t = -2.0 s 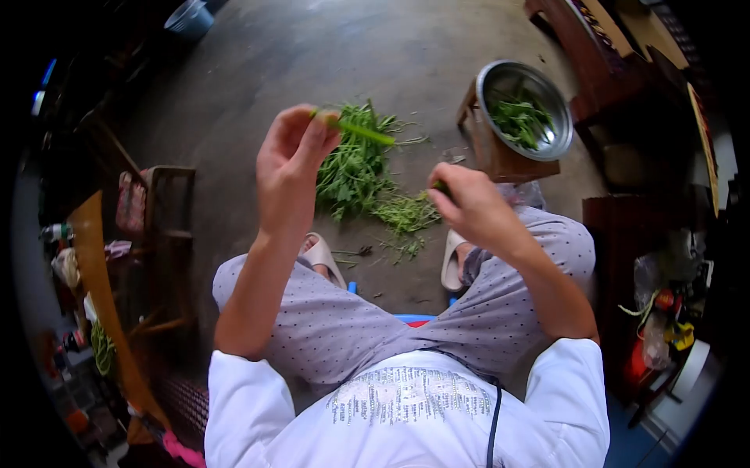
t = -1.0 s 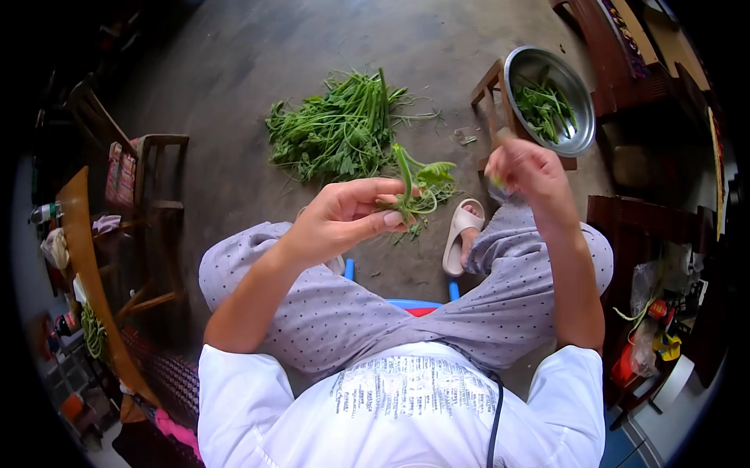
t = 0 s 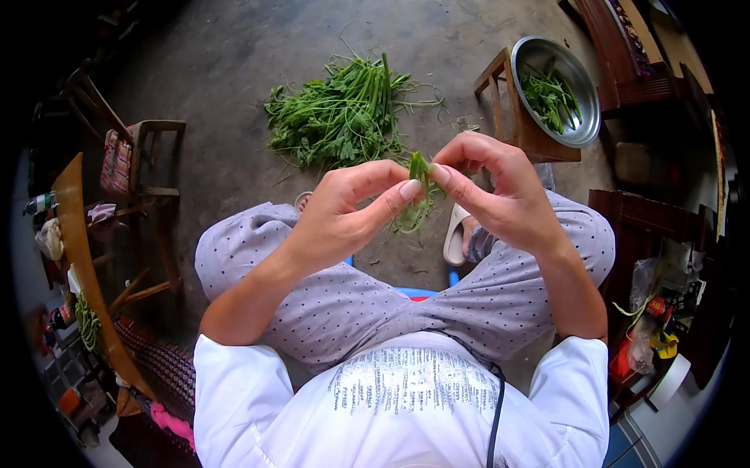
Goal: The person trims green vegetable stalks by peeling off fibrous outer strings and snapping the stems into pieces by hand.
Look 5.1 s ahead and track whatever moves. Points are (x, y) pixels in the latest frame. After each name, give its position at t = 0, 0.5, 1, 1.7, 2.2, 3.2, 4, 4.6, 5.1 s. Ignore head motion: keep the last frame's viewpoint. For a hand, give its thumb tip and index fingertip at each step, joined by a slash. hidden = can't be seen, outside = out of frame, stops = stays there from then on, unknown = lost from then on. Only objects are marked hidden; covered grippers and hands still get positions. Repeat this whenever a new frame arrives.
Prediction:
leafy green vegetable shoot: (418, 181) (421, 180) (416, 176) (411, 169) (430, 187) (419, 174) (428, 173) (438, 171) (428, 169)
left hand: (416, 195)/(419, 194) (419, 195)/(418, 185) (396, 151)/(400, 142) (386, 140)/(383, 139) (411, 148)/(402, 153) (408, 151)/(404, 151) (406, 156)/(400, 146) (394, 144)/(388, 136) (399, 145)/(393, 130)
right hand: (437, 176)/(439, 169) (436, 175)/(438, 161) (444, 174)/(439, 165) (477, 148)/(465, 134) (439, 163)/(436, 147) (437, 160)/(436, 145) (445, 161)/(444, 147) (449, 162)/(451, 147) (440, 170)/(443, 151)

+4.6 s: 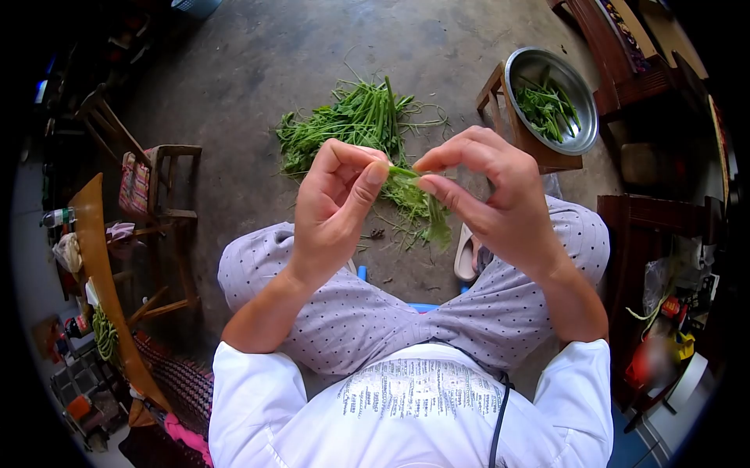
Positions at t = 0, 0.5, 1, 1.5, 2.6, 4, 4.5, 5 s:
leafy green vegetable shoot: (420, 191) (411, 190) (426, 191) (409, 185) (403, 178) (407, 194) (397, 194) (400, 189)
left hand: (379, 170)/(375, 163) (383, 171)/(379, 158) (368, 164)/(356, 155) (368, 156)/(366, 155) (393, 187)/(401, 169) (388, 181)/(405, 174) (384, 171)/(403, 165) (384, 172)/(403, 167)
right hand: (430, 182)/(430, 169) (421, 190)/(423, 173) (435, 193)/(414, 190) (437, 185)/(419, 165) (446, 151)/(429, 151) (411, 197)/(408, 179) (410, 184)/(411, 174) (412, 187)/(408, 174)

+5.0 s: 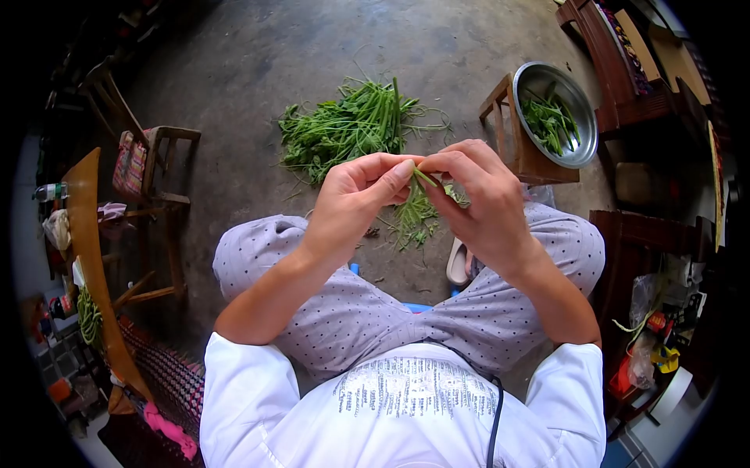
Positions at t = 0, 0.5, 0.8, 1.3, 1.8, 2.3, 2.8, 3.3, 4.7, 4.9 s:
leafy green vegetable shoot: (421, 183) (401, 186) (401, 189) (410, 199) (423, 187) (425, 166) (428, 165) (426, 170) (427, 159) (426, 160)
left hand: (407, 165)/(423, 162) (373, 152)/(394, 149) (372, 153)/(395, 154) (387, 162)/(409, 158) (401, 167)/(409, 152) (403, 171)/(410, 156) (406, 175)/(412, 160) stops
right hand: (432, 182)/(431, 168) (482, 155)/(471, 142) (482, 171)/(461, 157) (467, 168)/(459, 156) (430, 195)/(431, 185) (433, 185)/(435, 173) (432, 185)/(438, 178) (433, 183)/(438, 179) (437, 177)/(434, 163) (436, 177)/(437, 171)

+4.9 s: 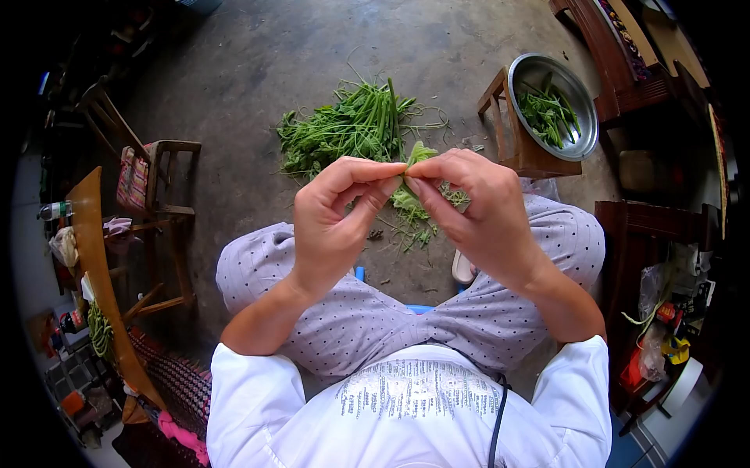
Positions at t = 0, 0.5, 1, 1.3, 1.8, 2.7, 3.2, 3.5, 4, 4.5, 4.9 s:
leafy green vegetable shoot: (409, 167) (408, 165) (399, 162) (380, 154) (411, 166) (403, 160) (388, 158) (404, 166) (408, 199) stops
left hand: (393, 187)/(399, 167) (388, 180)/(392, 162) (371, 165)/(378, 148) (342, 155)/(353, 138) (384, 182)/(390, 163) (371, 174)/(377, 155) (360, 153)/(370, 140) (383, 166)/(390, 152) (391, 173)/(392, 161) (395, 174)/(390, 167) (396, 175)/(391, 170)
right hand: (421, 184)/(421, 177) (417, 178)/(419, 170) (430, 161)/(421, 161) (459, 193)/(455, 182) (421, 184)/(415, 170) (427, 157)/(412, 157) (433, 178)/(430, 160) (418, 183)/(417, 165) (417, 188)/(415, 175) stops

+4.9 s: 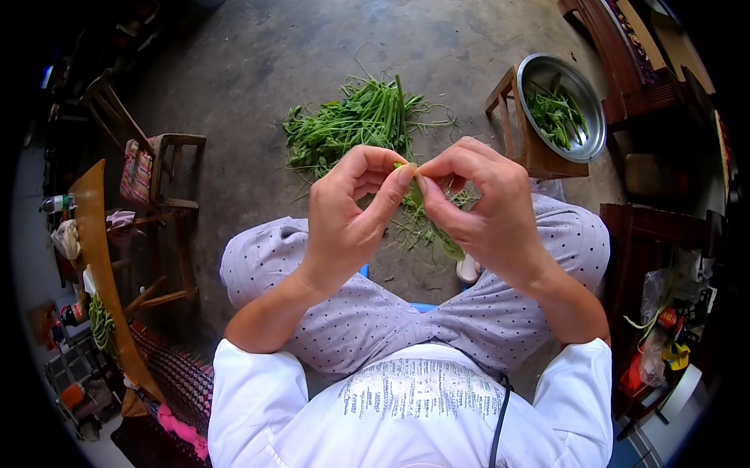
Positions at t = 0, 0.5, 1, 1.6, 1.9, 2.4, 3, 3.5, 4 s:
leafy green vegetable shoot: (417, 197) (416, 189) (426, 188) (401, 191) (406, 193) (400, 198) (416, 206) (400, 192) (398, 192)
left hand: (406, 173)/(401, 167) (403, 170)/(403, 166) (382, 162)/(384, 154) (395, 166)/(388, 173) (399, 171)/(396, 176) (399, 173)/(391, 188) (398, 170)/(396, 191) (391, 161)/(387, 180) (394, 160)/(385, 183)
right hand: (428, 183)/(428, 174) (429, 175)/(431, 166) (457, 162)/(450, 170) (423, 191)/(425, 169) (423, 194)/(422, 177) (416, 192)/(415, 174) (427, 160)/(414, 159) (424, 186)/(421, 172) (413, 186)/(419, 179)

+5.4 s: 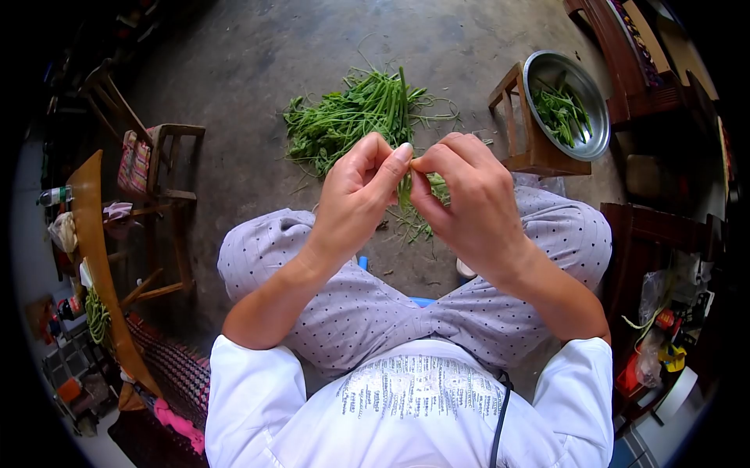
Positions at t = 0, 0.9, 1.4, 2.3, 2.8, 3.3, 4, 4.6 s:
leafy green vegetable shoot: (408, 181) (407, 169) (394, 161) (418, 189) (408, 187) (410, 184) (423, 189) (416, 178)
left hand: (408, 151)/(401, 172) (382, 140)/(386, 157) (353, 131)/(365, 144) (387, 157)/(398, 154) (398, 160)/(395, 162) (406, 166)/(401, 163) (398, 165)/(407, 155) (399, 161)/(408, 149)
right hand: (420, 173)/(433, 174) (443, 161)/(439, 160) (493, 156)/(494, 160) (430, 184)/(427, 175) (422, 186)/(424, 177) (429, 183)/(433, 176) (470, 144)/(466, 141) (435, 177)/(430, 161)

